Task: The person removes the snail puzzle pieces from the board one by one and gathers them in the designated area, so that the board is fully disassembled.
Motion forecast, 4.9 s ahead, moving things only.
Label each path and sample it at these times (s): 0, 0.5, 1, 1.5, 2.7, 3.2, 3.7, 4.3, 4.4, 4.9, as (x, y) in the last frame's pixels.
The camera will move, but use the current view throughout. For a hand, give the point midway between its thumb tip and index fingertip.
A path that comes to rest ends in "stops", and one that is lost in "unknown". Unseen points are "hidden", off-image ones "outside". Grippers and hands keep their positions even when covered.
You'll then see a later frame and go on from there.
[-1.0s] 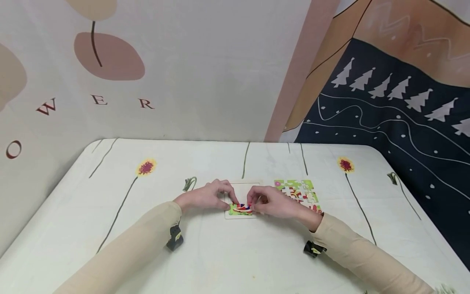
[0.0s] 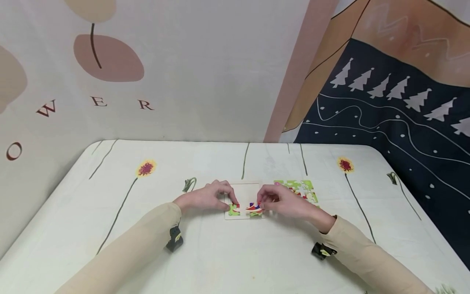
red, white and purple striped puzzle piece: (254, 209) (266, 208) (279, 205) (289, 206) (303, 212) stops
right hand: (254, 205) (265, 204) (278, 201) (287, 202) (299, 207) (297, 208) (297, 208) (295, 201) (293, 201) (278, 200)

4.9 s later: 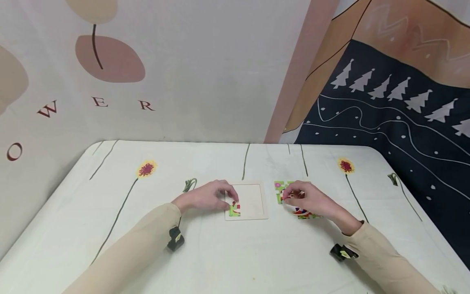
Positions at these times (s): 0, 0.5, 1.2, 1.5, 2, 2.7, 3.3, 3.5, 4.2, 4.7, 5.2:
green corner puzzle piece: (234, 210) (234, 210) (234, 210) (234, 210) (234, 210) (234, 210) (234, 210) (234, 211) (243, 211) (251, 210) (261, 208)
left hand: (226, 205) (226, 197) (227, 192) stops
right hand: (278, 201) (264, 203) (245, 206) (238, 205) (233, 206) (232, 207) (230, 204) (230, 204) (238, 204) (245, 202) (257, 200)

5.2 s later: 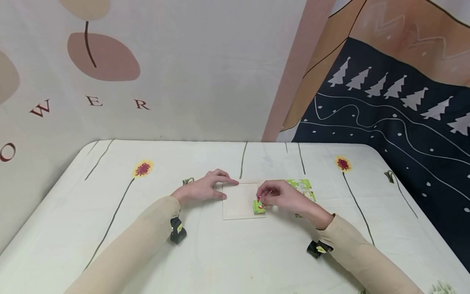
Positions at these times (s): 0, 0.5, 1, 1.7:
green corner puzzle piece: (259, 207) (268, 205) (277, 206) (284, 211)
right hand: (254, 199) (263, 198) (271, 198) (278, 205)

